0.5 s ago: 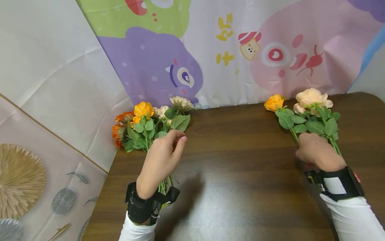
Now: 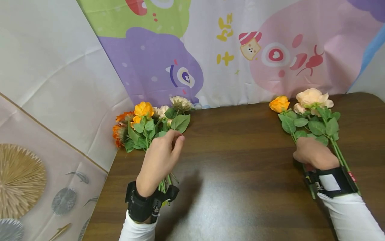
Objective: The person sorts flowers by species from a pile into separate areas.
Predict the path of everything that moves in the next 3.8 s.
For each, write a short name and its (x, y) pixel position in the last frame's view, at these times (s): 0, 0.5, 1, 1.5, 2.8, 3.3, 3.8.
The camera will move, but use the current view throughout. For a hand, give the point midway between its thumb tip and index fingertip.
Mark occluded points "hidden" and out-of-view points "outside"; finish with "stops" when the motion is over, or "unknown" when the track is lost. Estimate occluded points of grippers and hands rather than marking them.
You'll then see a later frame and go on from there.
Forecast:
orange rose: (144, 136) (144, 136) (144, 136) (143, 136) (147, 133) (156, 119) hidden
left hand: (181, 135) (159, 136) (152, 153) (156, 156) (148, 149) (155, 141) unknown

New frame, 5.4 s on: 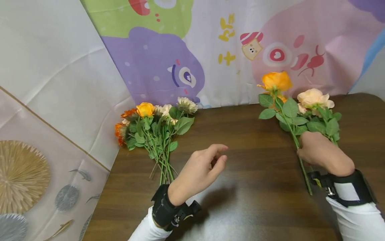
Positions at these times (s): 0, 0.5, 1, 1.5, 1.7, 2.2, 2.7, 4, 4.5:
orange rose: (149, 132) (149, 132) (149, 132) (149, 132) (149, 132) (149, 132) (150, 130) (156, 111) (195, 102)
left hand: (223, 152) (224, 153) (225, 155) (223, 155) (209, 145) (155, 144) (154, 152) (153, 137) (191, 138)

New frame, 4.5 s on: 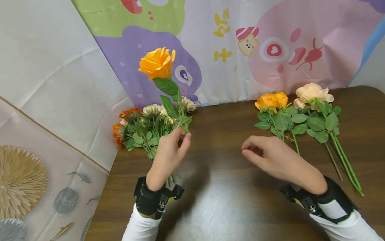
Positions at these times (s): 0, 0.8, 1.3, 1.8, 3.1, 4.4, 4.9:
orange rose: (174, 104) (231, 125) (292, 107) (292, 123) stops
left hand: (188, 137) (228, 161) (225, 156) (227, 160) (187, 139) (160, 150) (161, 144)
right hand: (239, 150) (231, 152) (282, 131) (287, 142) (291, 142) (287, 140) (286, 140)

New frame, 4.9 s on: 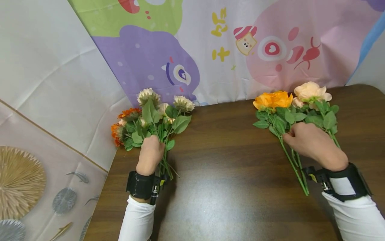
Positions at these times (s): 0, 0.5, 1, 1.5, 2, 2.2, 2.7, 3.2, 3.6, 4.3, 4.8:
cream chrysanthemum: (153, 123) (164, 112) (201, 101) (241, 115) (248, 108) (263, 98) (336, 88) (255, 120) (240, 138) (238, 142) (237, 143)
left hand: (160, 144) (168, 141) (202, 145) (229, 162) (224, 156) (223, 155) (222, 155) (223, 155) (221, 155) (179, 141) (162, 150)
right hand: (284, 139) (274, 137) (243, 143) (230, 152) (242, 143) (258, 133) (325, 118) (256, 143) (237, 156) (235, 161) (235, 162)

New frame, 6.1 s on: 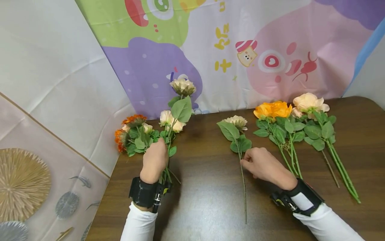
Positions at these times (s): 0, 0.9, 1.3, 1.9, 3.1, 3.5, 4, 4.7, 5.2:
cream chrysanthemum: (174, 120) (231, 122) (232, 126) (229, 132) (221, 149) stops
left hand: (165, 145) (216, 162) (220, 166) (221, 163) (219, 172) (197, 163) (162, 158) stops
right hand: (238, 162) (220, 157) (221, 161) (224, 160) (226, 176) (235, 167) stops

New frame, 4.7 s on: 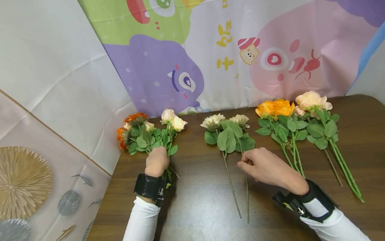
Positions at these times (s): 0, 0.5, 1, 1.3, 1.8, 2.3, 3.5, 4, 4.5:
pale peach rose: (155, 142) (155, 140) (152, 135) (153, 130) (180, 120) (222, 125) (326, 121) (318, 125) (317, 125)
left hand: (164, 156) (164, 157) (158, 153) (155, 150) (177, 147) (216, 160) (211, 150) (212, 151) (181, 150)
right hand: (236, 165) (236, 166) (236, 167) (235, 166) (229, 166) (216, 178) (331, 157) (317, 160) (315, 146)

